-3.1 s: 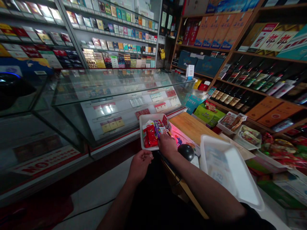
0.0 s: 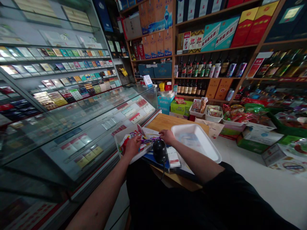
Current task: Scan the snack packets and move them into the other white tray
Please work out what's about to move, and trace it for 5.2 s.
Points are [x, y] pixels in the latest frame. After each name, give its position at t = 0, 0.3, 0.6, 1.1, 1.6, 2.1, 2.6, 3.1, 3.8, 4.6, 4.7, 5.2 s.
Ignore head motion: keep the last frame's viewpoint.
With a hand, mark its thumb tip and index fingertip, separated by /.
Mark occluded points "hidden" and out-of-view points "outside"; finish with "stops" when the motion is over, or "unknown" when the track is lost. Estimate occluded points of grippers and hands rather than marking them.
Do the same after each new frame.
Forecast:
purple candy stick pack: [151, 140] [150, 140] [150, 140] [150, 140] [150, 141] [155, 135] [185, 145] [196, 156] [184, 161] stops
left hand: [140, 141]/[142, 138] [140, 141]/[142, 138] [141, 141]/[142, 138] [139, 141]/[140, 139] [140, 142]/[142, 140] [147, 137]/[148, 135] [174, 147]/[176, 144] [184, 154]/[185, 154] [182, 158]/[181, 158] [133, 158]/[134, 156] [126, 159]/[126, 157] [121, 157]/[121, 161]
right hand: [162, 137]/[159, 134] [162, 136]/[159, 134] [162, 136]/[159, 134] [161, 137]/[158, 135] [162, 138]/[159, 136] [169, 132]/[166, 129] [197, 141]/[195, 138] [210, 153]/[206, 149] [203, 151]/[200, 149] [157, 147]/[155, 147] [150, 149]/[149, 149] [134, 161]/[133, 160]

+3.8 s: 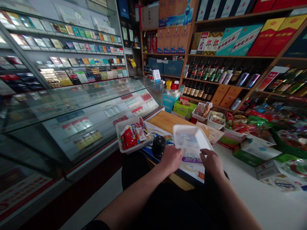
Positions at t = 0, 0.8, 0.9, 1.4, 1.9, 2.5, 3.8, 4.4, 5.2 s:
green and white snack packet: hidden hidden hidden [118, 140] [109, 141] [139, 134] [154, 129] stops
left hand: [181, 156]/[180, 156] [133, 148]/[134, 146] [126, 147]/[126, 146] [121, 145]/[120, 150] [113, 143]/[114, 147] [141, 152]/[140, 150] [142, 131]/[144, 124] stops
right hand: [202, 154]/[200, 151] [158, 142]/[156, 141] [151, 142]/[150, 142] [133, 151]/[132, 150] [134, 148]/[132, 148] [142, 140]/[141, 142] [165, 129]/[161, 124] [164, 131]/[161, 128] [164, 132]/[162, 129]

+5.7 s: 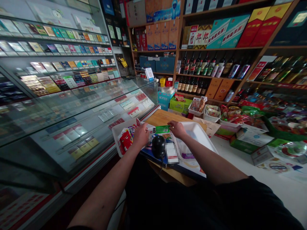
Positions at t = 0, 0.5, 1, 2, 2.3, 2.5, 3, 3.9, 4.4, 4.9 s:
green and white snack packet: [161, 130] [184, 135] [199, 148] [194, 149] stops
long white snack packet: hidden hidden hidden hidden hidden hidden [140, 136] [134, 134] [142, 131] [150, 133]
left hand: [148, 131]/[148, 124] [169, 135]/[170, 129] [182, 145]/[183, 140] [143, 142]/[142, 135] [143, 141]/[141, 134] [143, 141]/[142, 137] [140, 140]/[140, 137] [123, 135]/[123, 136] [133, 132]/[131, 128] [141, 132]/[140, 128]
right hand: [171, 128]/[168, 125] [192, 134]/[189, 130] [206, 146]/[202, 141] [189, 149]/[187, 146] [186, 149]/[184, 146] [181, 147]/[178, 144] [152, 141]/[149, 139] [145, 131]/[143, 128] [153, 128]/[151, 124] [161, 131]/[158, 128]

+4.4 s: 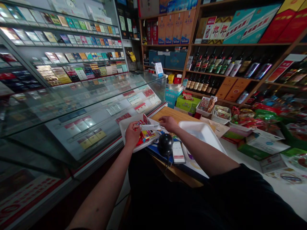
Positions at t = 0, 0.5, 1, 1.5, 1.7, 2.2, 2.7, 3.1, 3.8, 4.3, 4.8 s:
long white snack packet: [150, 127] [158, 130] [159, 129] [160, 130] [160, 130] [160, 131] [160, 130] [162, 130] [161, 129] [159, 128] [163, 127]
left hand: [141, 128]/[139, 123] [148, 128]/[147, 124] [150, 131]/[150, 126] [152, 131]/[150, 127] [152, 131]/[150, 129] [151, 132]/[149, 130] [152, 131]/[150, 127] [154, 129]/[153, 125] [153, 130]/[151, 126] [151, 129]/[149, 126] [154, 127]/[153, 124]
right hand: [161, 125]/[159, 121] [168, 129]/[166, 125] [170, 132]/[168, 129] [171, 132]/[169, 130] [171, 132]/[169, 131] [170, 133]/[169, 131] [171, 131]/[169, 129] [173, 131]/[170, 129] [172, 131]/[169, 129] [169, 131]/[167, 129] [173, 127]/[171, 124]

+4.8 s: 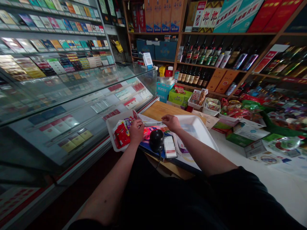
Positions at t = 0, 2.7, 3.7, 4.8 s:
long white snack packet: [153, 123] [199, 152] hidden hidden
small yellow and black snack packet: hidden hidden [140, 129] [143, 122]
left hand: [144, 124]/[142, 121] [149, 155]/[149, 152] [140, 130]/[139, 126] [142, 121]/[140, 119]

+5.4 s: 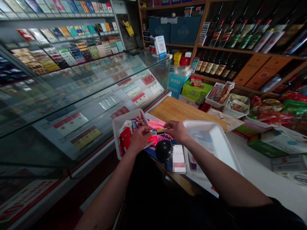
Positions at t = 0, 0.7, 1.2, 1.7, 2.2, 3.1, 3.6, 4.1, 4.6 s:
small yellow and black snack packet: [159, 132] [165, 134] [166, 135] [166, 136] [174, 134] [206, 167] [206, 173] [206, 173] hidden
left hand: [153, 133]/[152, 130] [157, 136]/[158, 130] [159, 136]/[160, 132] [158, 136]/[160, 132] [166, 133]/[168, 129] [198, 164]/[203, 163] [200, 171]/[203, 171] [149, 159]/[150, 157] [124, 161]/[126, 159]
right hand: [165, 131]/[164, 128] [173, 132]/[170, 131] [175, 133]/[171, 131] [175, 134]/[172, 133] [185, 132]/[181, 130] [219, 168]/[216, 170] [219, 171]/[215, 169] [167, 175]/[162, 172] [129, 143]/[133, 141]

